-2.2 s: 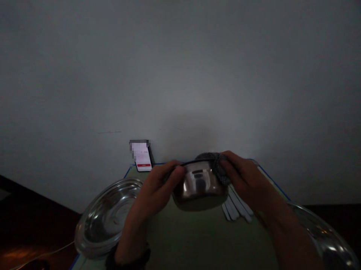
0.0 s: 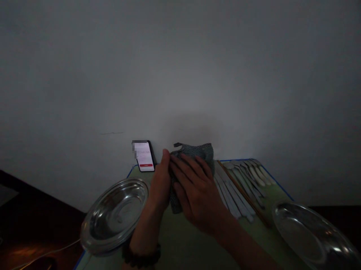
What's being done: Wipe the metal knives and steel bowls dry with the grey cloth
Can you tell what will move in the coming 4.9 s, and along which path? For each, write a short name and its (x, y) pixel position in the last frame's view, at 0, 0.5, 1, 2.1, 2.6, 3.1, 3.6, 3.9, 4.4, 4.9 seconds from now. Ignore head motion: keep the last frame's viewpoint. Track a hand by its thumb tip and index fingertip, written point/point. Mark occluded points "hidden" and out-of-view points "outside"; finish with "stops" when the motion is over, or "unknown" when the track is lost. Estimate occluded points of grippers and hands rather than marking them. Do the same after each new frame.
steel bowl: hidden (185, 164) (188, 149) (194, 178) (186, 164) (179, 160) (182, 158) (189, 181) (197, 189) (181, 158)
grey cloth: (193, 167) (206, 157) (205, 155) (201, 161) (207, 162) (200, 160) (193, 168) (200, 168) (205, 166) (198, 161)
right hand: (175, 185)/(168, 162) (209, 163)/(208, 141) (189, 172)/(194, 147) (194, 172)/(193, 153) (214, 153)/(207, 140) (207, 163)/(210, 139) (186, 187)/(191, 152) (203, 174)/(198, 150) (207, 166)/(203, 149) (192, 175)/(203, 147)

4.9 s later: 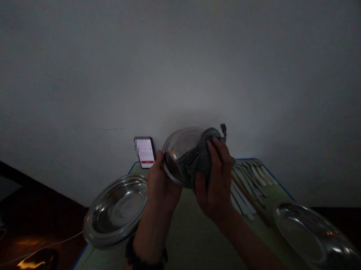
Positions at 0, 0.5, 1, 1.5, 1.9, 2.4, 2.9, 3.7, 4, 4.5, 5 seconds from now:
steel bowl: (185, 154) (191, 143) (193, 167) (189, 147) (188, 149) (193, 146) (195, 138) (205, 171) (200, 178) (182, 155) (194, 155)
grey cloth: (203, 157) (209, 155) (212, 159) (203, 155) (209, 155) (216, 151) (205, 154) (211, 157) (210, 162) (205, 158) (217, 156)
left hand: (166, 150)/(180, 143) (169, 149)/(186, 138) (180, 148)/(186, 161) (182, 153)/(189, 147) (165, 151)/(174, 140) (168, 149)/(180, 140) (181, 149)/(192, 145) (207, 174)/(211, 176) (197, 174)/(197, 166) (145, 145)/(172, 140) unknown
right hand: (196, 172)/(208, 144) (203, 167)/(227, 141) (216, 155)/(211, 144) (190, 173)/(185, 153) (204, 167)/(217, 145) (213, 162)/(228, 137) (194, 169)/(211, 141) (208, 167)/(210, 152) (212, 164)/(213, 149) (204, 168)/(219, 142) (218, 158)/(223, 136)

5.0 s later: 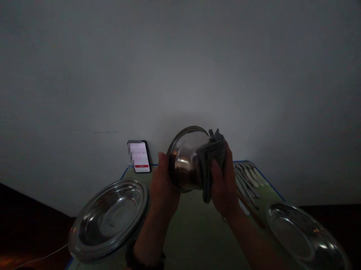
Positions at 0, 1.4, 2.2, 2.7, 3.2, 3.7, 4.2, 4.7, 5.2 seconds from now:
steel bowl: (189, 159) (193, 167) (174, 156) (194, 177) (208, 183) (222, 195) (237, 208) (270, 236) (308, 248)
grey cloth: (211, 159) (216, 159) (195, 184) (192, 208) stops
shallow steel bowl: (306, 236) (306, 236) (306, 236) (306, 236) (306, 236) (294, 227) (277, 221) (263, 223) (307, 236)
right hand: (212, 162)/(217, 139) (215, 158)/(211, 148) (192, 202)/(184, 181) (220, 163)/(203, 167) (233, 187)/(225, 169) (301, 215)/(300, 209) (283, 199)/(275, 201) (274, 204)/(267, 199) (314, 218)/(321, 227)

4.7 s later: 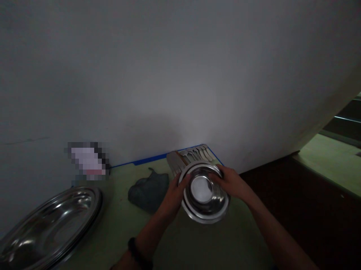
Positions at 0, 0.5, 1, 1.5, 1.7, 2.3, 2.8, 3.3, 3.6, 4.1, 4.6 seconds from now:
steel bowl: (204, 198) (235, 198) (233, 189) stops
grey cloth: (149, 191) (149, 191) (149, 191) (149, 191) (149, 191) (141, 203) (143, 204) (148, 158) (92, 193) (121, 171) (105, 182)
shallow steel bowl: (204, 191) (235, 191) (230, 184) stops
steel bowl: (51, 227) (51, 227) (51, 227) (51, 227) (51, 227) (36, 244) (68, 182) (76, 209) (91, 197) (119, 162) (109, 168)
left hand: (190, 174)/(191, 170) (198, 189)/(198, 184) (163, 183)/(165, 178) (100, 200)/(90, 206) (102, 211)/(97, 209) (90, 222)/(101, 199) (44, 200)/(61, 181) (63, 183)/(70, 200) (75, 181)/(83, 194) (90, 162)/(97, 156) (92, 164)/(111, 166)
right hand: (210, 174)/(208, 172) (238, 177)/(242, 181) (208, 171)/(208, 164) (146, 196)/(145, 189) (150, 196)/(148, 188) (147, 212)/(141, 197) (151, 207)/(144, 196) (157, 156)/(157, 152) (112, 218)/(110, 190) (139, 182)/(120, 179) (115, 207)/(109, 194)

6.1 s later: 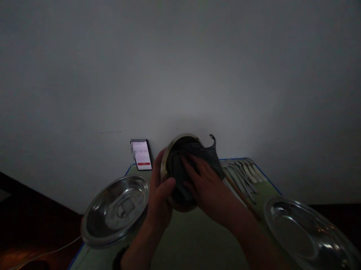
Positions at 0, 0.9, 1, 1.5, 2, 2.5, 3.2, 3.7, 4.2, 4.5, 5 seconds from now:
grey cloth: (195, 167) (209, 152) (207, 150) (187, 163) (198, 155) (202, 151) (179, 157) (195, 149) (183, 160) (187, 158) (190, 157)
steel bowl: (185, 172) (212, 156) (211, 155) (190, 159) (196, 153) (194, 151) (189, 155) (188, 148) (191, 151) stops
left hand: (174, 175)/(167, 151) (199, 150)/(195, 138) (199, 150)/(194, 136) (172, 151)/(178, 153) (183, 145)/(185, 140) (184, 145)/(181, 136) (161, 148)/(164, 143) (178, 143)/(175, 134) unknown
right hand: (187, 182)/(181, 159) (203, 163)/(196, 147) (201, 162)/(194, 146) (188, 183)/(173, 169) (200, 161)/(192, 154) (199, 162)/(195, 148) (178, 163)/(171, 154) (193, 156)/(188, 147) (190, 174)/(175, 164) (192, 167)/(184, 149) (194, 165)/(192, 153)

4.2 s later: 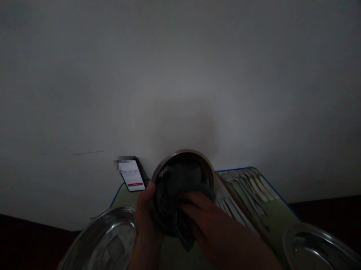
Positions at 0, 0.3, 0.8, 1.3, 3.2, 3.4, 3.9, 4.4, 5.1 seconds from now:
grey cloth: (182, 197) (186, 191) (190, 186) (177, 210) (197, 210) (209, 181) (193, 190) (192, 195) (196, 198)
steel bowl: (191, 192) (194, 194) (193, 191) (194, 194) (191, 186) (185, 186) (192, 190) (189, 192) (185, 191)
right hand: (192, 219)/(170, 204) (194, 206)/(181, 178) (196, 197)/(192, 179) (174, 225)/(168, 210) (210, 216)/(192, 211) (218, 177)/(209, 171) (190, 226)/(182, 202) (224, 201)/(199, 187) (227, 184)/(223, 184)

